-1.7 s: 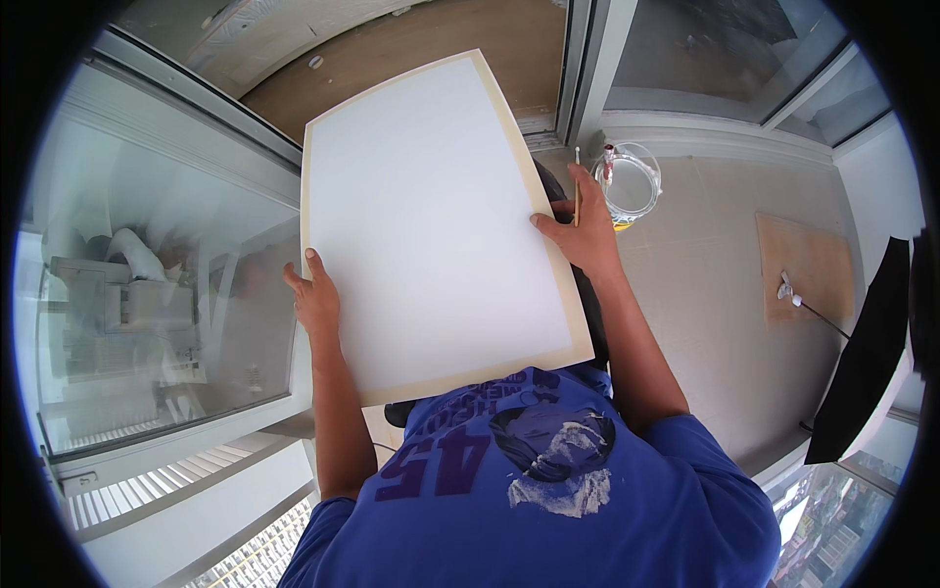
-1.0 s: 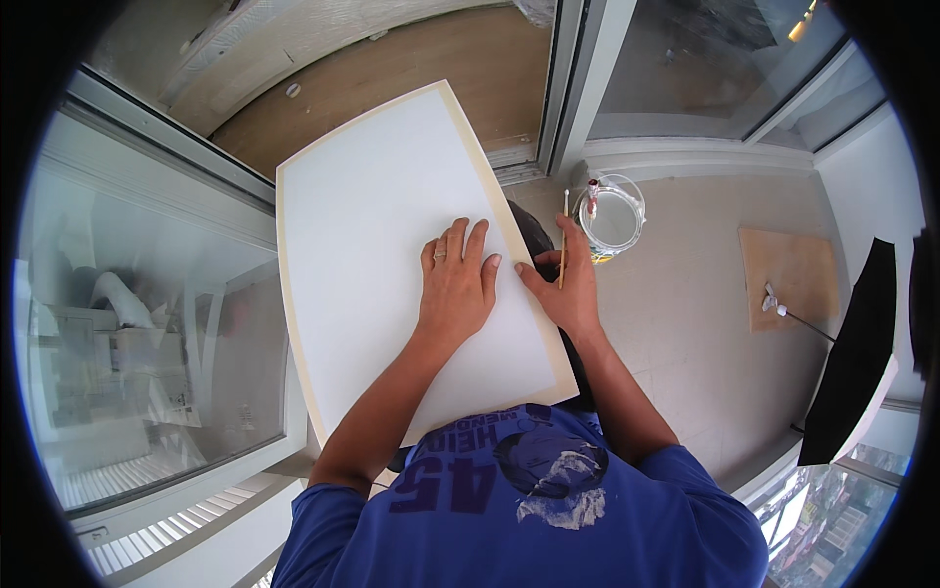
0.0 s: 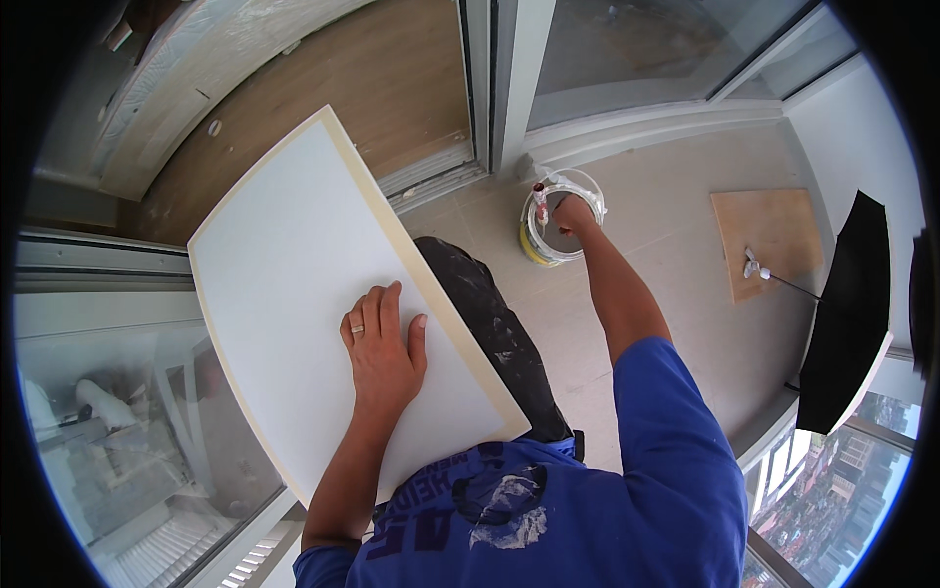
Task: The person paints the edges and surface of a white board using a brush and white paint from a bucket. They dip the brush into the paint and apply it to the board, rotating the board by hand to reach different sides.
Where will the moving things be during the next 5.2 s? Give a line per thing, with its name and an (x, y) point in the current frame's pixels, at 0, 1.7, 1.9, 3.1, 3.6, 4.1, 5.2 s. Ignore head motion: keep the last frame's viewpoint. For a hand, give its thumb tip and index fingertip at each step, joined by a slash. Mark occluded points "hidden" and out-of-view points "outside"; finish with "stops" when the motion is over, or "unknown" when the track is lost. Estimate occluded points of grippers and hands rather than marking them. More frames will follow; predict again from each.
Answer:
white board with taped edges: (331, 306) (329, 322) (321, 320) (324, 330) stops
thin wooden paintbrush: (567, 215) (614, 226) (612, 236) (452, 155) (443, 149) stops
right hand: (557, 221)/(559, 223) (611, 230)/(608, 228) (610, 238)/(607, 235) (435, 164)/(433, 164) (428, 164)/(428, 164) (424, 164)/(425, 163) (423, 158)/(424, 160)

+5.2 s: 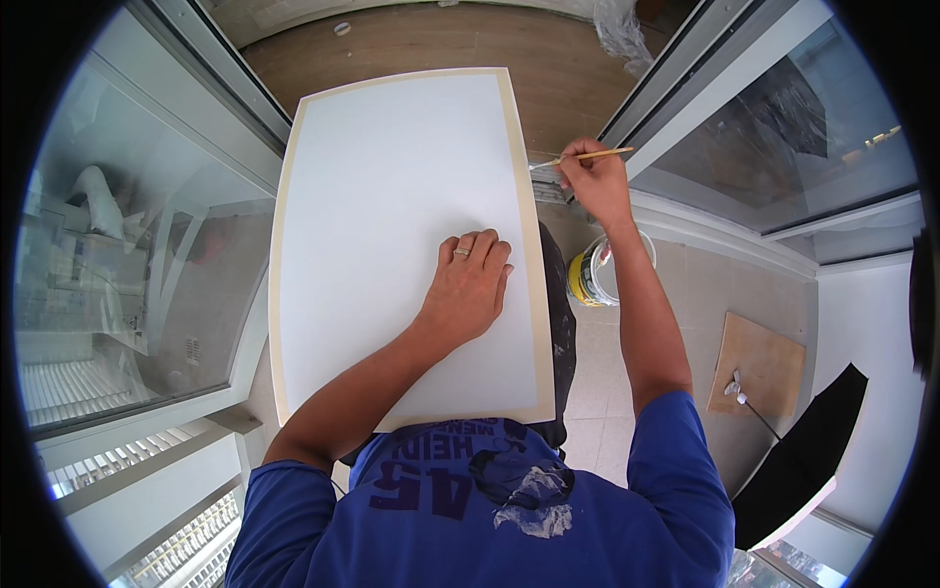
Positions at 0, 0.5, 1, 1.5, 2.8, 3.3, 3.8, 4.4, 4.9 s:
right hand: (563, 159)/(562, 161) (562, 163)/(561, 164) (560, 166)/(561, 168) (559, 161)/(560, 162) (563, 172)/(565, 175) (562, 178)/(564, 182) (563, 175)/(564, 177) (563, 178)/(566, 182) (559, 163)/(560, 163)

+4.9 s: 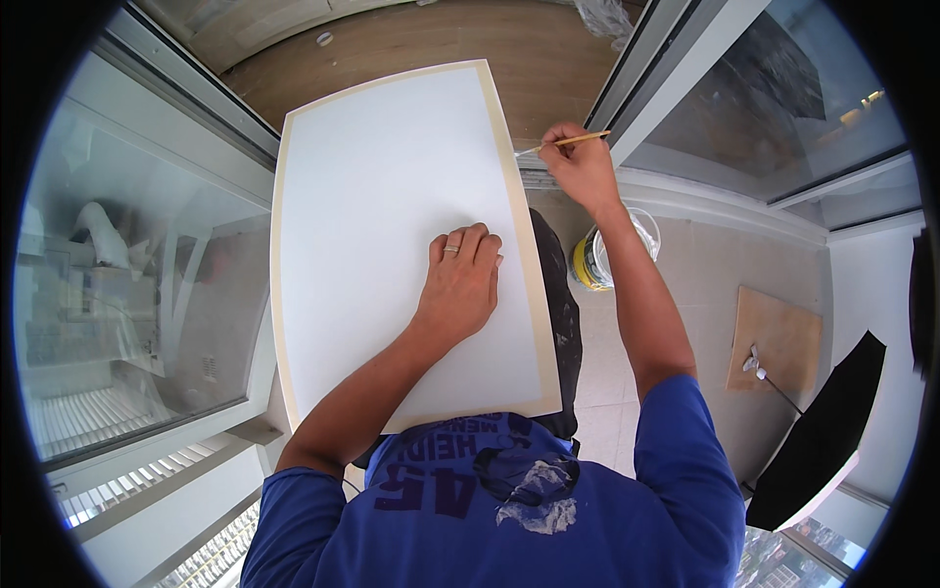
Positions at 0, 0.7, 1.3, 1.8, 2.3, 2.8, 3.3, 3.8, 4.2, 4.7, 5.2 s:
white board with taped edges: (402, 243) (403, 243) (403, 244) (402, 245) (402, 245) (403, 245) (404, 243) (423, 235) (429, 238) stops
thin wooden paintbrush: (562, 143) (563, 149) (563, 150) (566, 165) (564, 159) (566, 159) (588, 181) (457, 264) (433, 257) stops
right hand: (547, 148)/(549, 148) (546, 158)/(549, 154) (546, 158)/(547, 153) (549, 174)/(551, 170) (546, 170)/(549, 165) (548, 170)/(552, 167) (562, 187)/(565, 181) (465, 268)/(457, 251) (543, 171)/(545, 145) (528, 137)/(488, 135) (535, 153)/(496, 143)

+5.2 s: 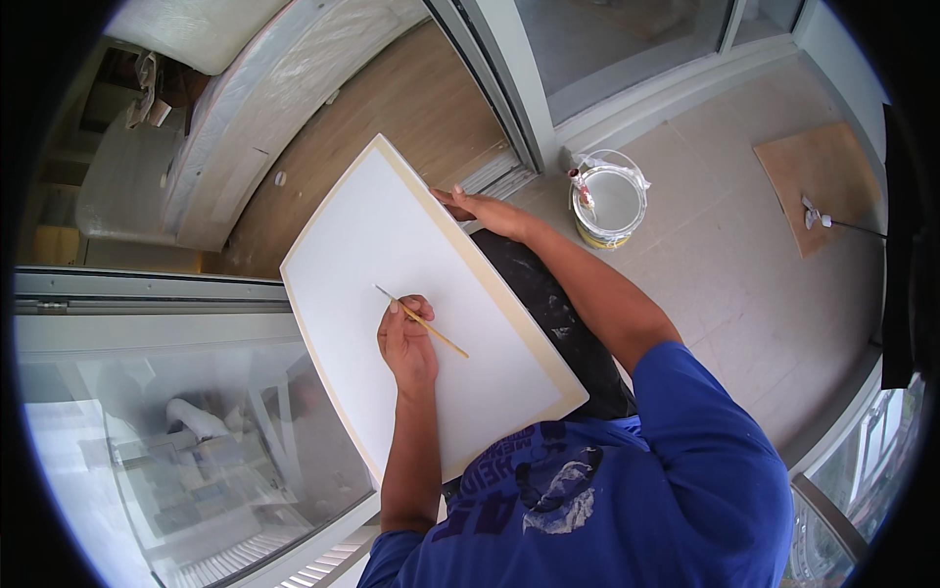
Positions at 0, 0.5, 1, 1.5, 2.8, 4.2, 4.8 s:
thin wooden paintbrush: (421, 322) (424, 321) (425, 318) (429, 316) (637, 173) (643, 185) (654, 214)
left hand: (391, 305)/(415, 309) (392, 304)/(418, 308) (394, 302)/(419, 307) (400, 299)/(425, 304) (463, 297)/(468, 286) stops
right hand: (450, 185)/(430, 193) (464, 194)/(438, 206) (479, 205)/(452, 219) (542, 233)/(538, 248) (627, 174)/(626, 176) (629, 190)/(633, 189) (649, 213)/(652, 211)

